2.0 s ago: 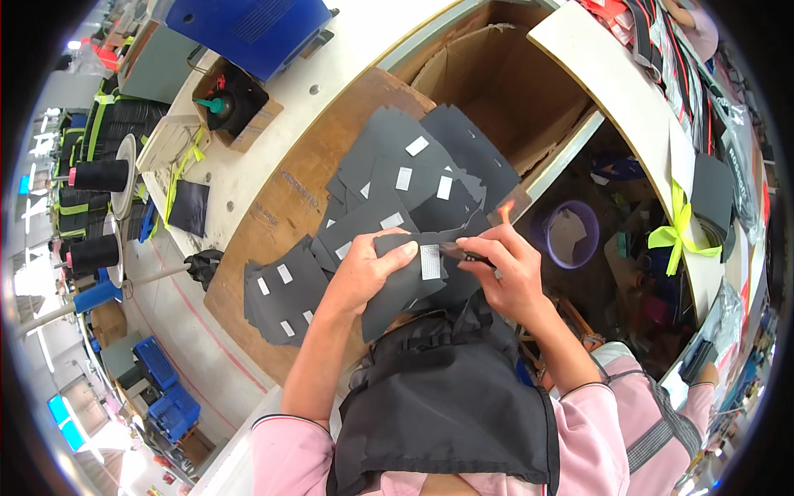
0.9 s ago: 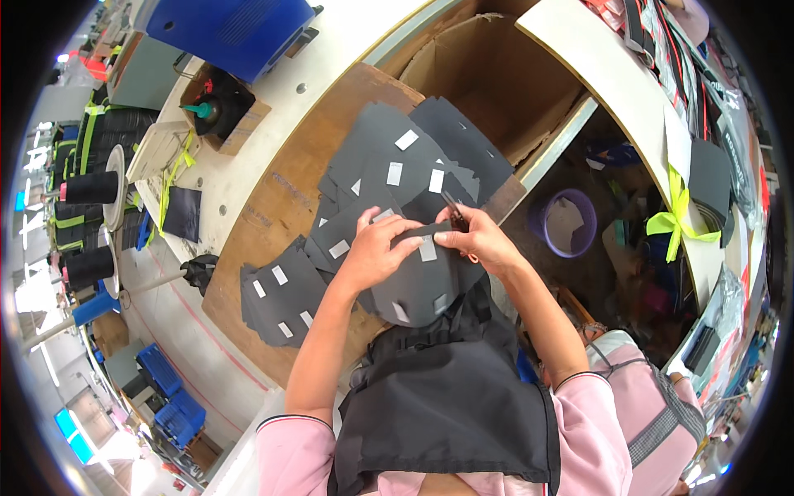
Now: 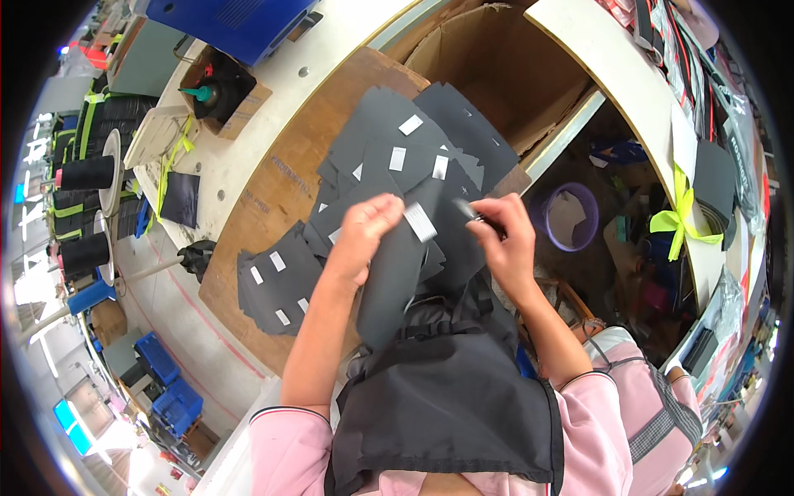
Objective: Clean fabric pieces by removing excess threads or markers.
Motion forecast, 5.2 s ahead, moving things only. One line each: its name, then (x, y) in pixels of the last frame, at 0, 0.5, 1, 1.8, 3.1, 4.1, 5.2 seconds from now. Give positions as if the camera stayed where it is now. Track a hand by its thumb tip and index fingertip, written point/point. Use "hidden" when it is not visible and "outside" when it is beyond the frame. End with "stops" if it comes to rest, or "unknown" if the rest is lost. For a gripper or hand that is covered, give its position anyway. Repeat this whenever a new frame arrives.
thread snips with orange cord: (479, 218) (417, 226) (436, 218) (425, 246) (451, 222) (430, 255) (435, 251)
gray fabric panel with white tabs: (397, 267) (359, 243) (410, 257) (379, 275) (394, 276) (385, 283) (280, 288)
gray fabric panel with white tabs: (337, 218) (337, 218) (337, 218) (337, 218) (337, 218) (337, 218) (401, 263)
left hand: (399, 199)/(406, 214) (309, 226)/(327, 210) (392, 227)/(385, 212) (387, 230)/(393, 245) (353, 228)/(362, 221) (398, 237)/(402, 250) (384, 223)/(375, 179)
right hand: (472, 224)/(478, 207) (403, 223)/(392, 230) (416, 235)/(413, 223) (438, 255)/(433, 235) (433, 248)/(435, 238) (432, 264)/(431, 247) (431, 261)/(431, 247)

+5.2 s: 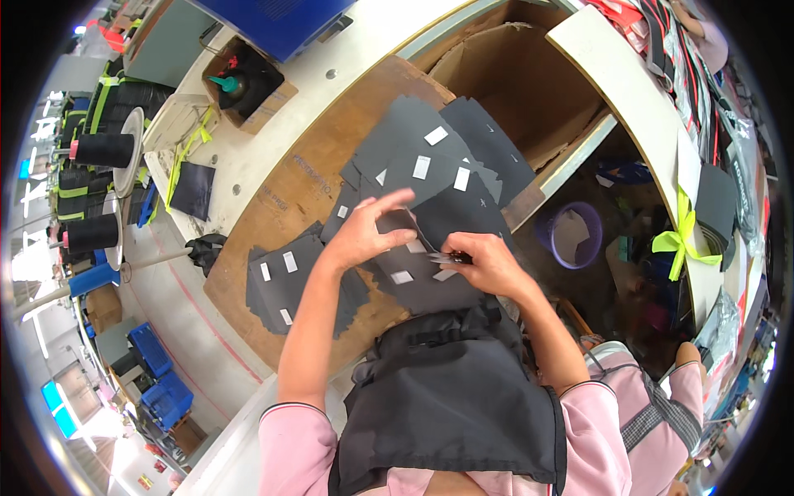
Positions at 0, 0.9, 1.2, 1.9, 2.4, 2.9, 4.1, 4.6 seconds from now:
thread snips with orange cord: (454, 258) (459, 250) (475, 226) (453, 219) (482, 235) (456, 246) (447, 222) (448, 251)
gray fabric panel with white tabs: (422, 267) (430, 274) (419, 271) (404, 253) (417, 269) (410, 278) (413, 248) (404, 272)
left hand: (408, 227)/(401, 183) (426, 232)/(429, 220) (407, 236)/(415, 223) (367, 219)/(347, 188) (414, 235)/(417, 235) (421, 233)/(424, 247) (374, 232)/(334, 196) (405, 236)/(411, 232)
right hand: (449, 267)/(450, 253) (462, 255)/(463, 239) (468, 234)/(457, 223) (435, 231)/(449, 231) (464, 239)/(476, 228) (453, 252)/(451, 238) (433, 226)/(434, 213) (446, 261)/(451, 239)

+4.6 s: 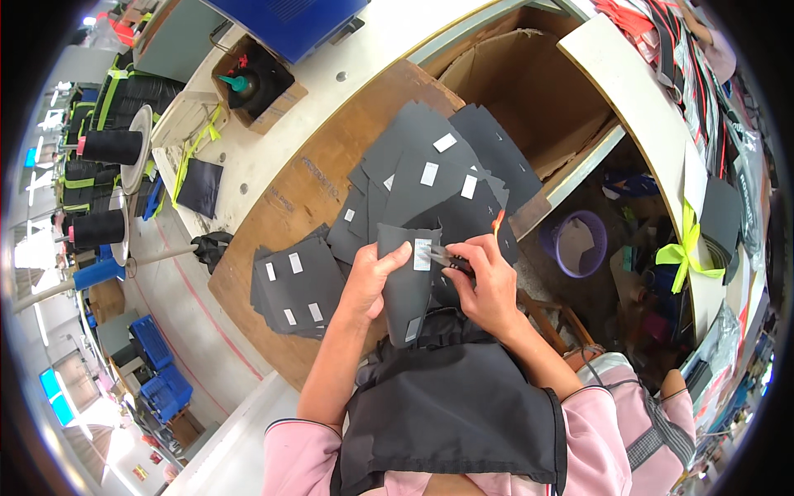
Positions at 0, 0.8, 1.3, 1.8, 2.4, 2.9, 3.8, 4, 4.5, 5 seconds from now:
thread snips with orange cord: (452, 260) (455, 244) (422, 231) (444, 228) (441, 263) (439, 264) (502, 211) (510, 230) (447, 253) (452, 233)
gray fabric panel with white tabs: (408, 280) (385, 281) (372, 285) (391, 270) (397, 297) (389, 299) (297, 281) stops
gray fabric panel with white tabs: hidden hidden (459, 226) (459, 226) (459, 226) (459, 226) (461, 246) (462, 246) (442, 250) (414, 296)
left hand: (410, 245)/(415, 241) (374, 249)/(381, 244) (352, 262)/(365, 252) (349, 246)/(327, 220) (404, 249)/(408, 257) (405, 251)/(410, 261) (439, 219)/(423, 207) (430, 237)/(419, 233) (448, 279)/(422, 232) (410, 249)/(417, 252)
right hand: (450, 270)/(455, 248) (444, 244)/(438, 235) (414, 239)/(396, 246) (418, 246)/(422, 233) (443, 273)/(444, 250) (444, 268)/(444, 253) (492, 216)/(501, 202) (496, 239)/(499, 236) (427, 253)/(418, 242) (437, 242)/(446, 225)

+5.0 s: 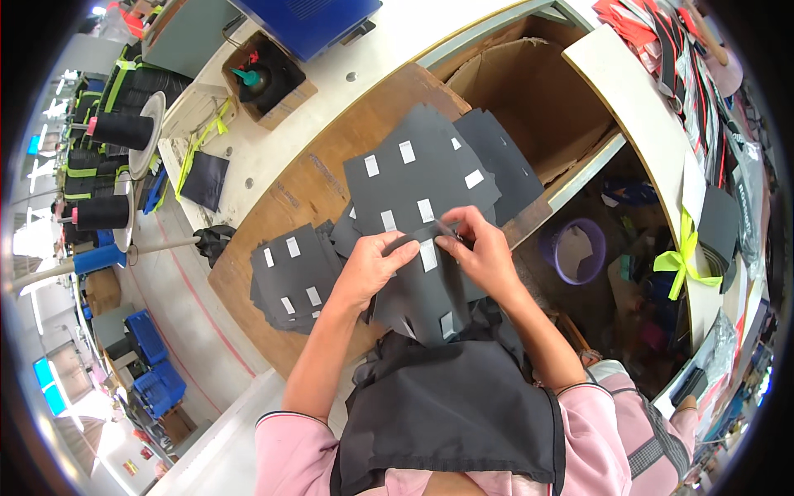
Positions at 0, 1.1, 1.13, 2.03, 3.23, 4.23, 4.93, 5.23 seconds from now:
thread snips with orange cord: (457, 232) (460, 255) (465, 254) (477, 224) (458, 268) (464, 263) (443, 239) (452, 242)
gray fabric panel with white tabs: (422, 285) (426, 290) (426, 290) (409, 282) (412, 278) (417, 277) (391, 269) (411, 250)
left hand: (415, 245)/(421, 250) (426, 247)/(432, 255) (427, 246)/(432, 254) (408, 253)/(411, 239) (412, 259)/(423, 234) (413, 262)/(427, 234) (365, 265)/(361, 248) (366, 276)/(363, 251)
right hand: (442, 241)/(451, 224) (469, 265)/(464, 249) (470, 262)/(466, 247) (467, 232)/(477, 217) (465, 276)/(460, 257) (465, 270)/(465, 251) (429, 240)/(414, 251) (461, 208)/(433, 219)

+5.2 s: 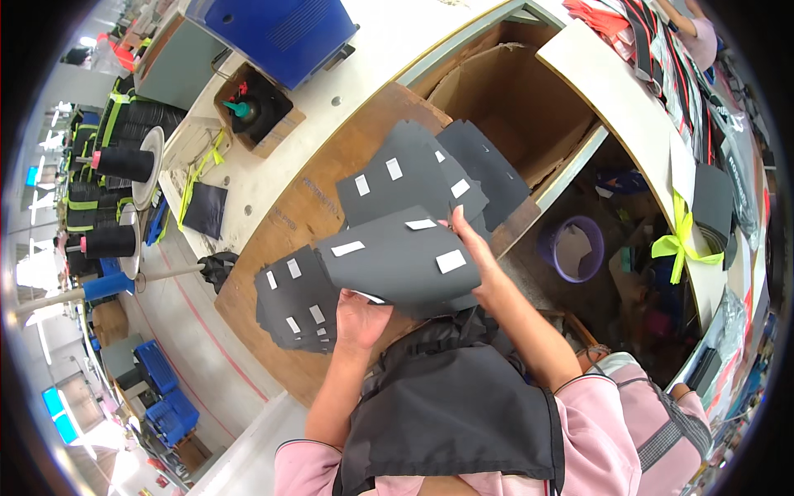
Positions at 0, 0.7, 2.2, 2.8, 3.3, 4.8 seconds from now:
thread snips with orange cord: (444, 249) (470, 255) (436, 267) (460, 248) (456, 254) (469, 243)
gray fabric panel with white tabs: (397, 258) (414, 285) (408, 295) (400, 298) (421, 299) (299, 294)
gray fabric panel with white tabs: (397, 188) (397, 188) (397, 188) (397, 188) (397, 188) (407, 221)
left hand: (363, 289)/(359, 266) (399, 250)/(407, 253) (413, 254)/(409, 262) (398, 265)/(404, 274) (425, 273)/(424, 271) (392, 226)/(370, 182)
right hand: (449, 216)/(424, 229) (448, 261)/(459, 233) (456, 274)/(443, 258) (457, 273)/(449, 248) (441, 266)/(444, 260) (455, 244)/(466, 239)

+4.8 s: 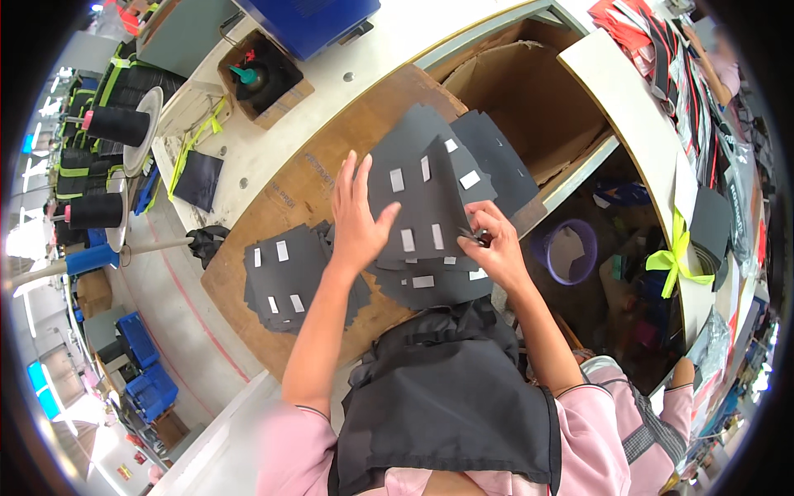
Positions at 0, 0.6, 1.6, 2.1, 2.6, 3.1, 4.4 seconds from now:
thread snips with orange cord: (476, 237) (447, 231) (453, 240) (458, 242) (458, 258) (469, 235) (562, 366)
gray fabric panel with white tabs: (419, 208) (427, 239) (398, 264) (426, 262) (415, 298) (431, 281) (536, 398)
left hand: (398, 211)/(380, 164) (406, 220)/(396, 210) (400, 237)/(407, 243) (439, 271)/(431, 247) (432, 264)/(435, 253) (413, 250)/(411, 228) (529, 350)/(532, 333)
right hand: (462, 236)/(474, 232) (448, 238)/(452, 222) (446, 253)/(448, 230) (438, 252)/(444, 248) (464, 264)/(462, 245) (462, 244)/(472, 228) (551, 362)/(548, 353)

